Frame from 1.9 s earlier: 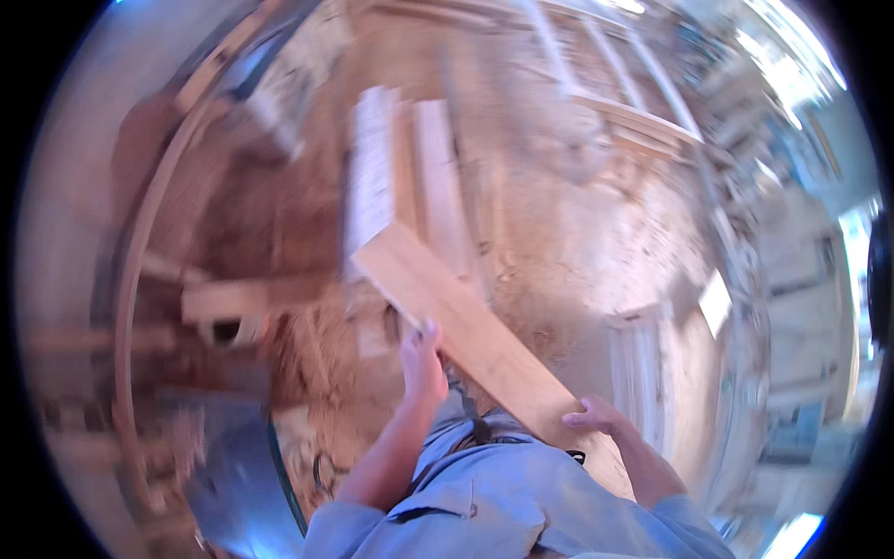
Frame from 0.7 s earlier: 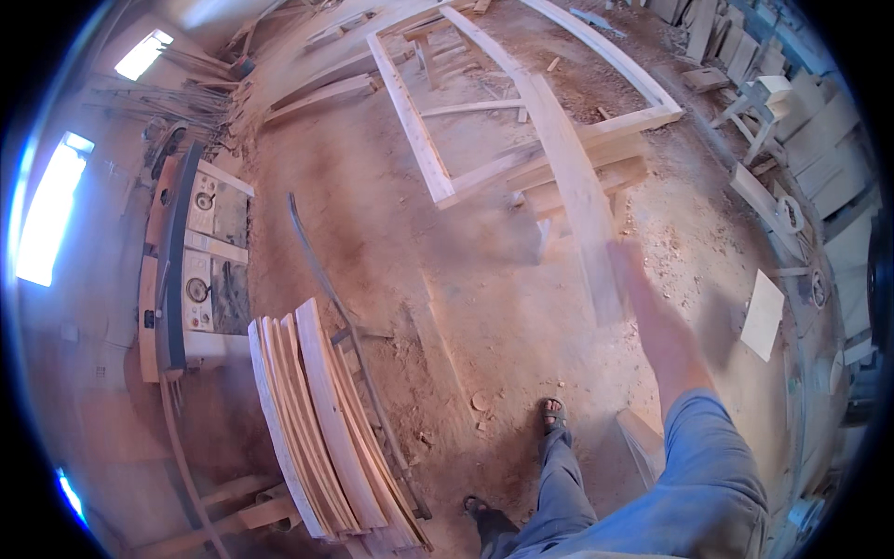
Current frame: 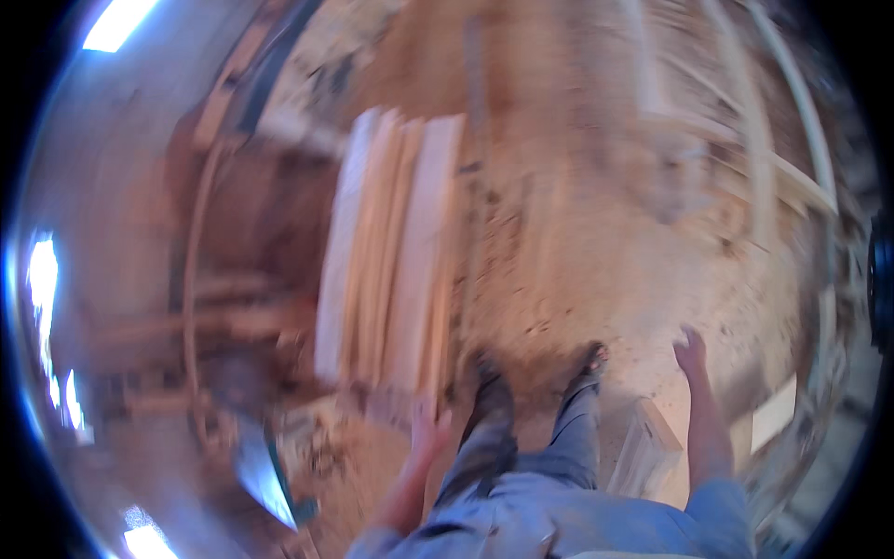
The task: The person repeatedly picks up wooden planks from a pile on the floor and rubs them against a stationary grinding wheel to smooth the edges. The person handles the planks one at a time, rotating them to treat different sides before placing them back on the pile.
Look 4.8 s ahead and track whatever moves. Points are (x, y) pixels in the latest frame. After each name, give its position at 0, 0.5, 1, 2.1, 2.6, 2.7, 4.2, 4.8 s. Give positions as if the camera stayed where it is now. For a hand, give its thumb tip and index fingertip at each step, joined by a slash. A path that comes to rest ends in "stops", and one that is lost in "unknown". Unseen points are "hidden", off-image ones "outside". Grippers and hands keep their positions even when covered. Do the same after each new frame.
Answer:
pale wooden plank: (342, 240) (351, 245) (391, 327) (317, 452) (292, 461) (289, 462) (273, 461) (298, 463)
left hand: (447, 414)/(430, 392) (368, 346)/(342, 325) (435, 459)/(444, 443) (304, 473)/(303, 467) (273, 471)/(272, 468) (270, 471)/(268, 469) (247, 457)/(242, 454) (262, 460)/(258, 463)
right hand: (675, 349)/(683, 333) (603, 474)/(607, 468) (436, 395)/(436, 396) (382, 502)/(381, 473) (328, 480)/(322, 466) (326, 478)/(320, 465) (330, 472)/(322, 463) (392, 479)/(384, 467)

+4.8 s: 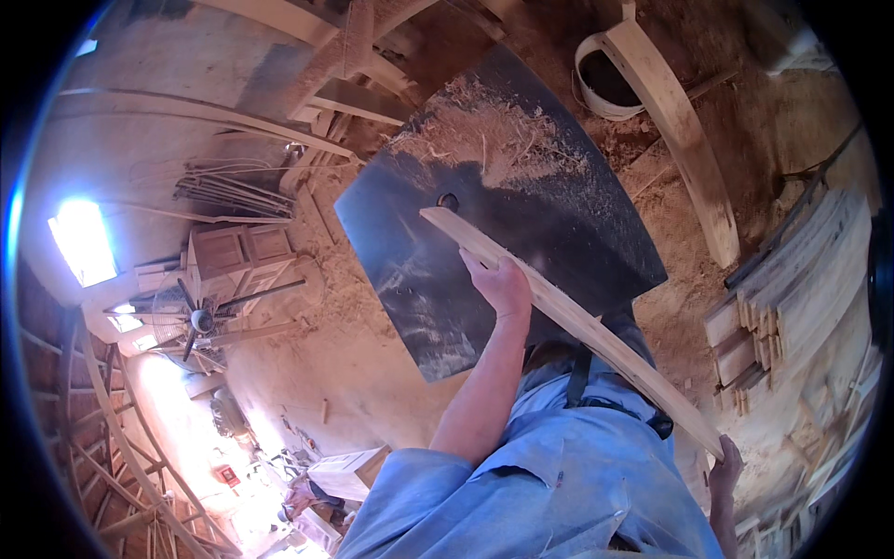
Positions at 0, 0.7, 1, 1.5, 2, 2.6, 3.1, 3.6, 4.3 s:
pale wooden plank: (573, 319) (540, 284) (513, 262) (469, 228) (426, 227) (412, 302) (366, 338) (196, 317) (578, 286)
left hand: (502, 259)/(461, 244) (447, 216)/(424, 194) (408, 197)/(394, 182) (360, 182)/(351, 171) (310, 222)/(313, 222) (303, 360)/(307, 359) (280, 411)/(281, 409) (62, 304)/(34, 273) (467, 299)/(434, 292)
right hand: (722, 456)/(723, 439) (708, 417)/(710, 402) (695, 388)/(696, 372) (666, 335)/(664, 318) (592, 240)/(575, 219) (446, 240)/(437, 232) (470, 307)/(446, 295) (352, 331)/(325, 198) (678, 318)/(675, 308)

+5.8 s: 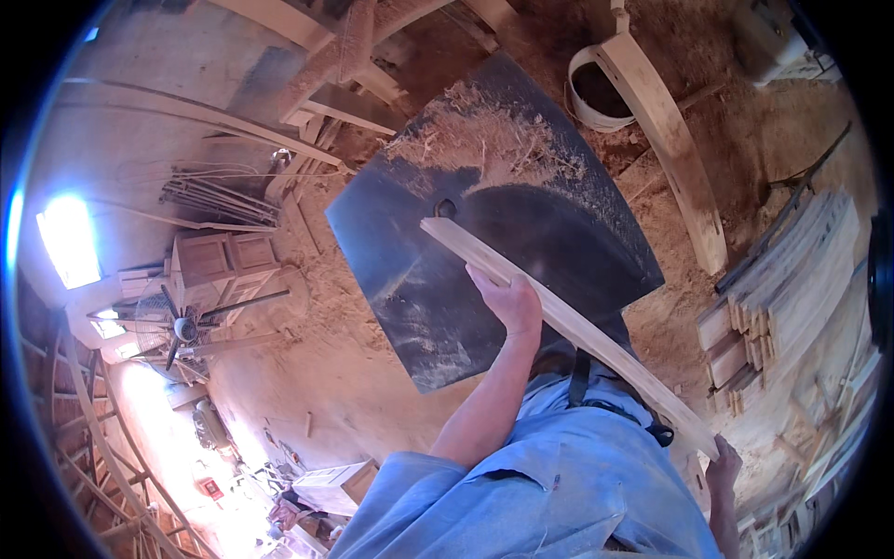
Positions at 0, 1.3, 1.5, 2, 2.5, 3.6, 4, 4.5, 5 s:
pale wooden plank: (573, 326) (470, 221) (444, 196) (368, 148) (295, 160) (324, 313) (507, 376) (688, 476) (772, 516)
left hand: (516, 276)/(469, 262) (388, 197)/(369, 180) (370, 194)/(350, 179) (317, 206)/(312, 203) (292, 313)/(291, 311) (327, 316)/(331, 307) (361, 257)/(374, 243) (678, 365)/(679, 344) (767, 441)/(769, 432)
right hand: (713, 453)/(718, 438) (679, 378)/(677, 361) (666, 357)/(664, 340) (608, 269)/(598, 253) (491, 216)/(479, 206) (520, 279)/(533, 244) (661, 382)/(654, 374) (685, 500)/(688, 495) (678, 521)/(669, 519)

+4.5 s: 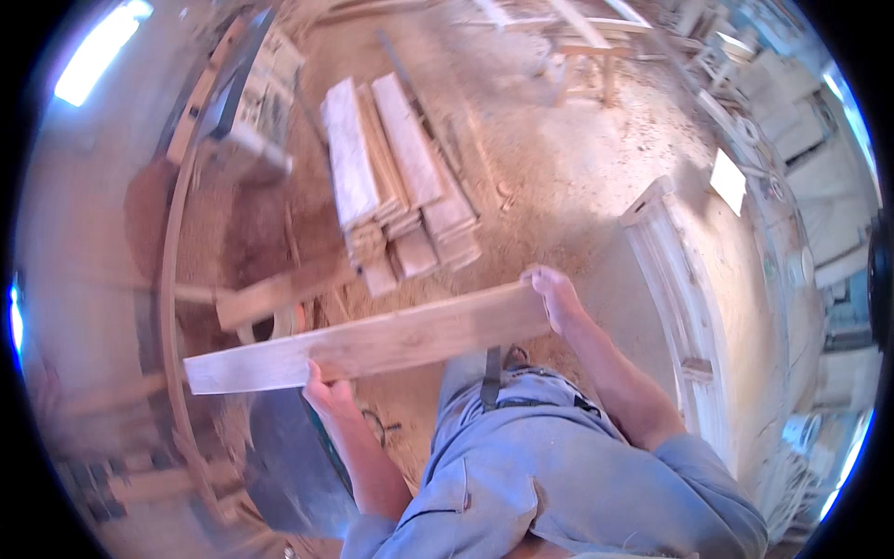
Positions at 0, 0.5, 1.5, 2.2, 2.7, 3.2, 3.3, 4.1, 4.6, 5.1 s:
pale wooden plank: (377, 344) (501, 114) outside outside (567, 3) (552, 3) stops
pale wooden plank with dark grain: (348, 147) (348, 147) (348, 147) (348, 147) (348, 147) (348, 147) (348, 147) (345, 155) (405, 158) (395, 260)
left hand: (307, 362)/(309, 354) (469, 175)/(472, 170) (452, 172)/(457, 173) (529, 120)/(524, 128) (546, 115)/(534, 122) (508, 157)/(485, 161) (473, 172)/(451, 180) (387, 208)/(353, 207) (492, 207)/(492, 198) (431, 289)/(440, 274)
right hand: (530, 283)/(520, 281) (611, 257)/(611, 272) (624, 92)/(628, 104) (590, 66)/(591, 69) (593, 78)/(594, 81) (613, 127)/(610, 129) (620, 145)/(616, 146) (497, 154)/(493, 152) (476, 182)/(470, 180) (524, 261)/(502, 252)

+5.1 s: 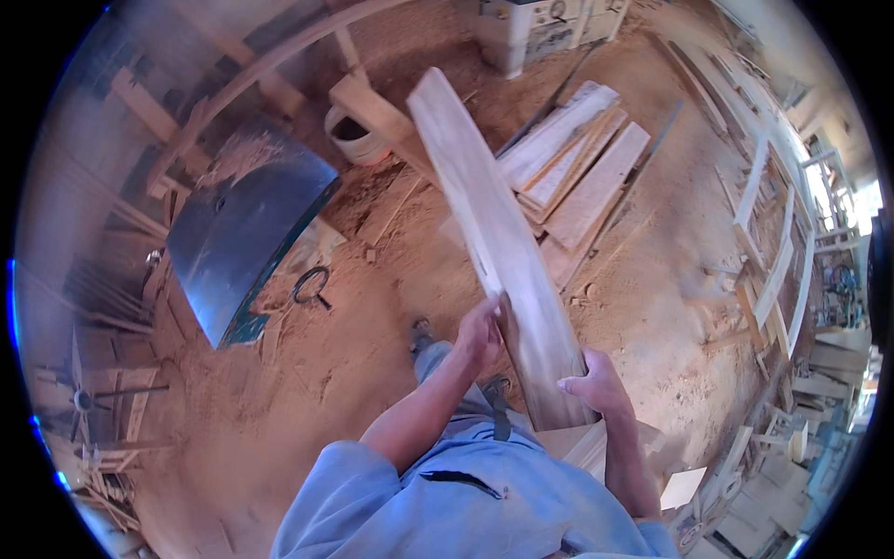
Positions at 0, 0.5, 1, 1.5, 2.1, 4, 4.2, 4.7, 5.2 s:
pale wooden plank with dark grain: (500, 245) (285, 264) (259, 241) (288, 231) (303, 228) (246, 217) (231, 219) (200, 229) (178, 287)
left hand: (492, 298)/(508, 298) (289, 277)/(312, 266) (221, 240)/(220, 253) (231, 213)/(219, 213) (249, 208)/(235, 207) (197, 215)/(192, 214) (184, 215)/(182, 214) (155, 268)/(153, 270) (161, 405)/(162, 407)
right hand: (561, 383)/(558, 355) (374, 315)/(361, 284) (355, 243)/(343, 227) (473, 238)/(450, 224) (506, 243)/(480, 226) (381, 205)/(365, 193) (346, 195)/(331, 183) (262, 176)/(250, 172) (208, 227)/(201, 227)

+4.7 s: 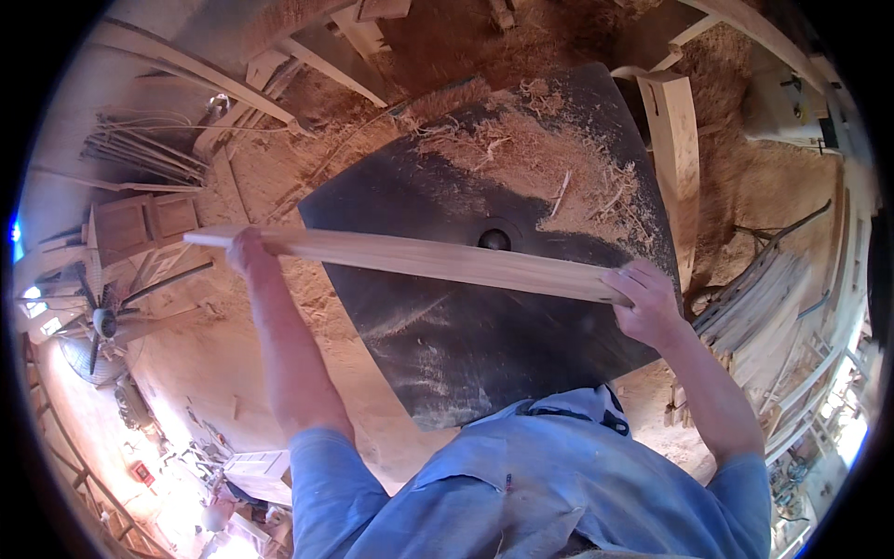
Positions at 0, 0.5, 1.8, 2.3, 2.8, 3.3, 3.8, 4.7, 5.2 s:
pale wooden plank with dark grain: (419, 257) (364, 344) (743, 323) (590, 331) (572, 319) (619, 364) (618, 363) (581, 324) (514, 278)
left hand: (256, 223)/(250, 225) (251, 390)/(249, 387) (637, 407)/(647, 401) (497, 303)/(435, 298) (437, 233)/(381, 214) (595, 333)/(536, 319) (598, 335)/(537, 321) (470, 245)/(409, 220) (348, 190)/(315, 181)
right hand: (623, 299)/(612, 281) (474, 309)/(460, 305) (801, 362)/(801, 336) (662, 413)/(656, 397) (698, 405)/(697, 386) (714, 442)/(717, 431) (713, 444)/(716, 434) (700, 412)/(702, 400) (681, 374)/(680, 359)

